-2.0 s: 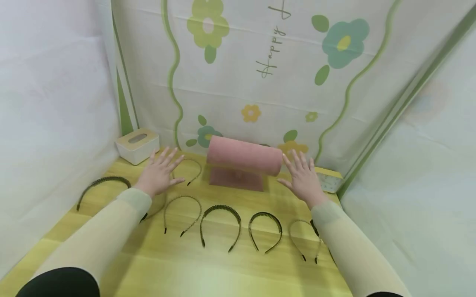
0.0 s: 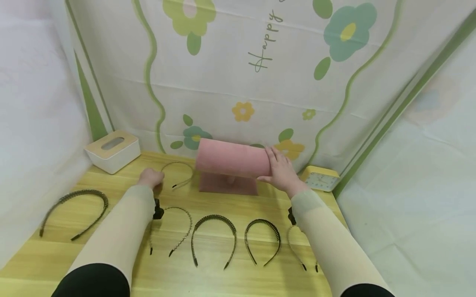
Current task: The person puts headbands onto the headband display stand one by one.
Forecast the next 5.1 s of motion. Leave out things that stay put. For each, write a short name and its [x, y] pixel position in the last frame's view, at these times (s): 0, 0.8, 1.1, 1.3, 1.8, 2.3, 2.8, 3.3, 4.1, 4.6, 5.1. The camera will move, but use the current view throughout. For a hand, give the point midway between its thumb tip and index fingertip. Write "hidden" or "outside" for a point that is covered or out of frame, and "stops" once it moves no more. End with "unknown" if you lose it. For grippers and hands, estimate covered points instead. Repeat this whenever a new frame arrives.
thin silver headband: [177, 173] [172, 163] [174, 163] [168, 164] [171, 163] [176, 159] [171, 162] [168, 163] [192, 152] [200, 152] [211, 152]
left hand: [159, 179] [170, 165] [170, 162] [167, 155] [173, 153] [166, 143] [163, 144] [169, 141] [192, 131] [201, 131] [210, 134]

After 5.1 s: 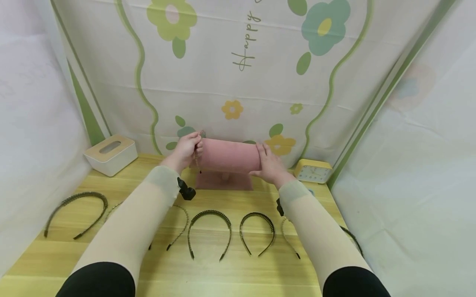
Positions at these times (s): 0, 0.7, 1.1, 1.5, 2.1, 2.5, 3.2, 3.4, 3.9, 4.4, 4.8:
thin silver headband: [201, 150] [200, 155] [197, 155] [198, 155] [207, 156] [222, 157] [237, 158] [239, 159] [243, 159] stops
left hand: [199, 132] [197, 139] [196, 143] [199, 148] [210, 149] [224, 151] [241, 152] [244, 152] [247, 152] [248, 153] [218, 140]

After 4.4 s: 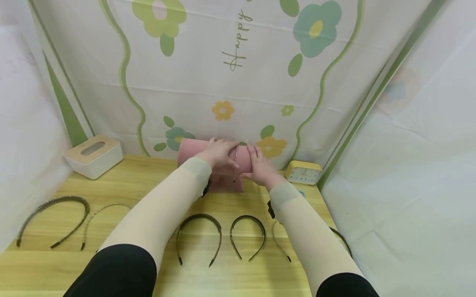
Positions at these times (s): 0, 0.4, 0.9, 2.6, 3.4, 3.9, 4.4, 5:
dark brown toothed headband: [54, 218] [54, 218] [54, 218] hidden [109, 170] [135, 166] [148, 158] [140, 165]
left hand: [239, 154] [208, 142] [112, 163] unknown

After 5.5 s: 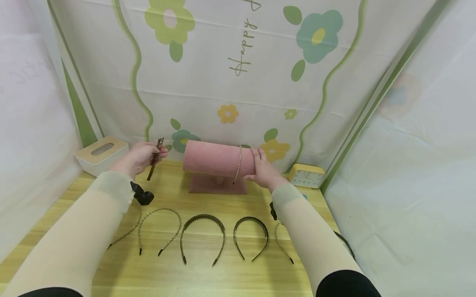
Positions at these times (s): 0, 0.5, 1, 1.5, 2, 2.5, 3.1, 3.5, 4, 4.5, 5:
dark brown toothed headband: [156, 158] [165, 159] [169, 156] [179, 154] [187, 153] [200, 154] [213, 156] [208, 149] [207, 159] stops
left hand: [161, 149] [163, 145] [167, 141] [177, 138] [186, 136] [200, 138] [214, 142] [208, 145] [207, 144] [203, 141] [208, 152]

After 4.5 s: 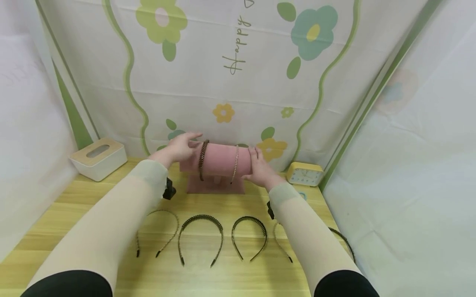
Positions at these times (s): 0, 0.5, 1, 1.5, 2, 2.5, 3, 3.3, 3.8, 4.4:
dark brown toothed headband: [202, 159] [204, 161] [219, 162] [229, 163] stops
thin twisted gold headband: [112, 221] [112, 221] [112, 221] [112, 221] [112, 221] [112, 221] [108, 227] [108, 226] [107, 229] [95, 215]
left hand: [198, 142] [204, 152] [220, 155] [230, 155] [227, 151] [158, 146] [115, 206] [113, 209] [107, 211] [96, 190]

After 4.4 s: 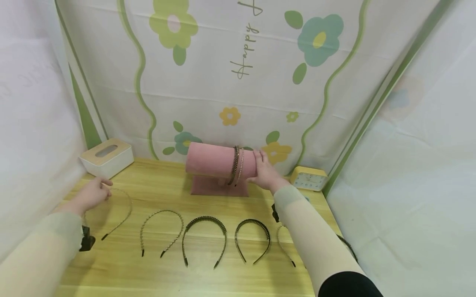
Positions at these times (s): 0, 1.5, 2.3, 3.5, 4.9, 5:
thin twisted gold headband: [109, 211] [160, 155] [180, 153] [198, 153] stops
left hand: [104, 189] [157, 142] [177, 139] [197, 141] [196, 152] [196, 153]

